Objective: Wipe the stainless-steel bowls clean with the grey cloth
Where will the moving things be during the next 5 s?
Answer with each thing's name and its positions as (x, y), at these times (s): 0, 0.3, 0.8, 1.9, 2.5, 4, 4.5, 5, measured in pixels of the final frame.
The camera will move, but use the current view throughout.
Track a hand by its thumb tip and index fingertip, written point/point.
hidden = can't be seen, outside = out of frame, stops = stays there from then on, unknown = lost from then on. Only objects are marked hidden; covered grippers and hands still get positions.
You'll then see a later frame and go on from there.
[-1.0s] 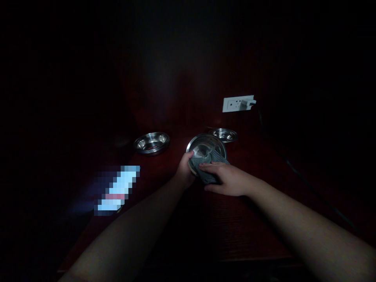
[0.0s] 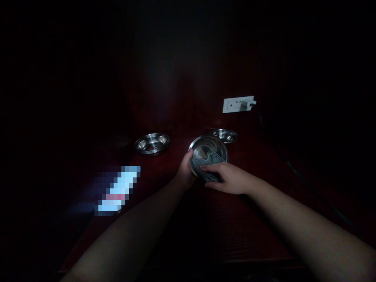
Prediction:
stainless-steel bowl: (208, 157) (208, 158) (213, 161) (216, 161) (210, 157) (213, 159) (219, 162) (221, 162)
grey cloth: (210, 167) (209, 168) (210, 174) (212, 171) (205, 167) (210, 169) (216, 174) (217, 176)
left hand: (192, 148)/(207, 149) (192, 148)/(208, 149) (196, 150)/(212, 154) (197, 150)/(216, 157) (196, 154)/(208, 155) (200, 158)/(208, 161) (207, 165)/(210, 157) (207, 166)/(210, 160)
right hand: (206, 186)/(198, 170) (206, 190)/(198, 171) (208, 171)/(204, 178) (209, 175)/(206, 176) (208, 173)/(200, 167) (206, 189)/(201, 171) (210, 172)/(210, 173) (210, 170)/(213, 167)

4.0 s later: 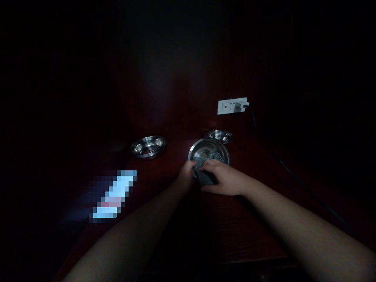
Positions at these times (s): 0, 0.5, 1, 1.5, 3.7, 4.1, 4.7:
stainless-steel bowl: (209, 161) (215, 163) (217, 163) (211, 159) hidden hidden (202, 155)
grey cloth: (206, 171) (212, 176) (213, 177) (208, 174) (210, 183) (204, 172) (202, 166)
left hand: (196, 160)/(203, 163) (203, 167)/(206, 159) (203, 168)/(206, 162) (201, 164)/(206, 160) unknown
right hand: (202, 190)/(197, 173) (206, 173)/(206, 175) (206, 172)/(209, 169) (208, 167)/(209, 169) (201, 172)/(203, 176) (202, 174)/(198, 169) (200, 183)/(194, 166)

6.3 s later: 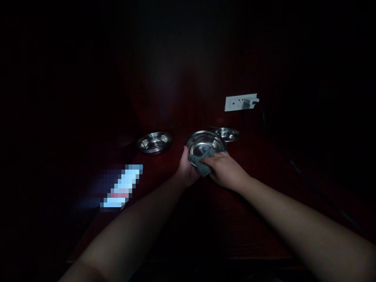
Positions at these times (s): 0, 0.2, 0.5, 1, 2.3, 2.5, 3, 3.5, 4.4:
stainless-steel bowl: (206, 149) (207, 151) (209, 152) (208, 153) (206, 154) (206, 154) (210, 157) stops
grey cloth: (205, 162) (207, 164) (206, 162) (203, 165) (205, 159) (204, 161) (203, 160) (208, 155) (212, 152)
left hand: (187, 146)/(208, 147) (189, 147)/(208, 147) (192, 148)/(209, 149) (185, 145)/(208, 146) (187, 146)/(210, 148) (188, 146)/(207, 146) (193, 149)/(213, 155) (196, 149)/(217, 158) (197, 149)/(219, 155)
right hand: (209, 171)/(199, 163) (211, 174)/(201, 167) (212, 172)/(200, 165) (212, 178)/(197, 165) (214, 173)/(200, 165) (212, 175)/(195, 166) (209, 175)/(191, 161) (212, 168)/(198, 151) (213, 169)/(203, 151)

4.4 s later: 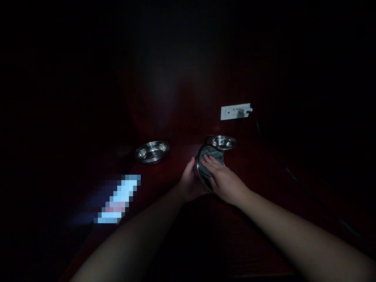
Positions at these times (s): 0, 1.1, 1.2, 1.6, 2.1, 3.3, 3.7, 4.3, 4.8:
grey cloth: (210, 161) (203, 175) (203, 176) (202, 177) (204, 164) (212, 159) (212, 164) (211, 169) (212, 170)
right hand: (212, 178)/(200, 160) (208, 178)/(206, 182) (208, 179)/(205, 183) (206, 180)/(199, 182) (212, 180)/(195, 161) (210, 173)/(205, 162) (211, 172)/(209, 170) (211, 179)/(209, 173) (211, 178)/(209, 179)

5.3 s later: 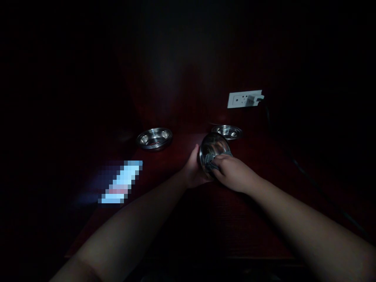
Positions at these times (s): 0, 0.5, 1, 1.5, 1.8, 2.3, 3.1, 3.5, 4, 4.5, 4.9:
stainless-steel bowl: (215, 157) (216, 159) (217, 160) (217, 161) (218, 163) (216, 161) (219, 164) (216, 161) (215, 158) stops
grey cloth: (213, 164) (210, 163) (210, 166) (209, 163) (212, 159) (212, 156) (216, 161) (213, 159) (212, 155) (215, 162) (215, 171)
left hand: (198, 146)/(222, 155) (199, 147)/(222, 157) (200, 147)/(219, 158) (205, 152)/(219, 159) (205, 150)/(222, 158) (205, 150)/(223, 159) (208, 152)/(222, 162) (202, 148)/(222, 158) (201, 145)/(222, 156) (198, 145)/(221, 155) (197, 144)/(220, 153)
right hand: (212, 169)/(212, 172) (210, 169)/(210, 173) (209, 173)/(206, 174) (215, 171)/(199, 159) (213, 168)/(204, 151) (213, 158)/(209, 146) (211, 162)/(205, 159) (211, 166)/(201, 158) (211, 169)/(204, 152) (208, 170)/(210, 168) (208, 182)/(207, 176)

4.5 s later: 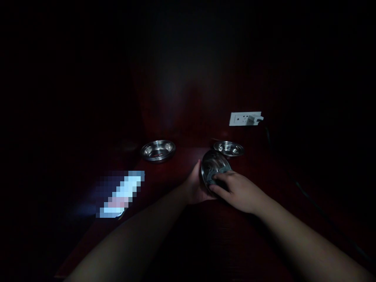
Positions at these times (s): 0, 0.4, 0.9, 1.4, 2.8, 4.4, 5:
stainless-steel bowl: (217, 173) (216, 173) (213, 171) (215, 172) (212, 163) (218, 164) (216, 166)
grey cloth: (218, 179) (217, 188) (216, 187) (216, 190) (214, 175) (210, 181) (211, 180)
left hand: (201, 160)/(223, 171) (200, 159)/(223, 170) (197, 158)/(220, 168) (198, 159)/(222, 167) (205, 170)/(210, 165) (207, 162)/(217, 169) (201, 160)/(215, 168)
right hand: (211, 187)/(212, 184) (210, 200)/(209, 193) (220, 199)/(206, 189) (217, 198)/(207, 191) (221, 184)/(211, 176) (219, 196)/(204, 168) (220, 193)/(203, 176)

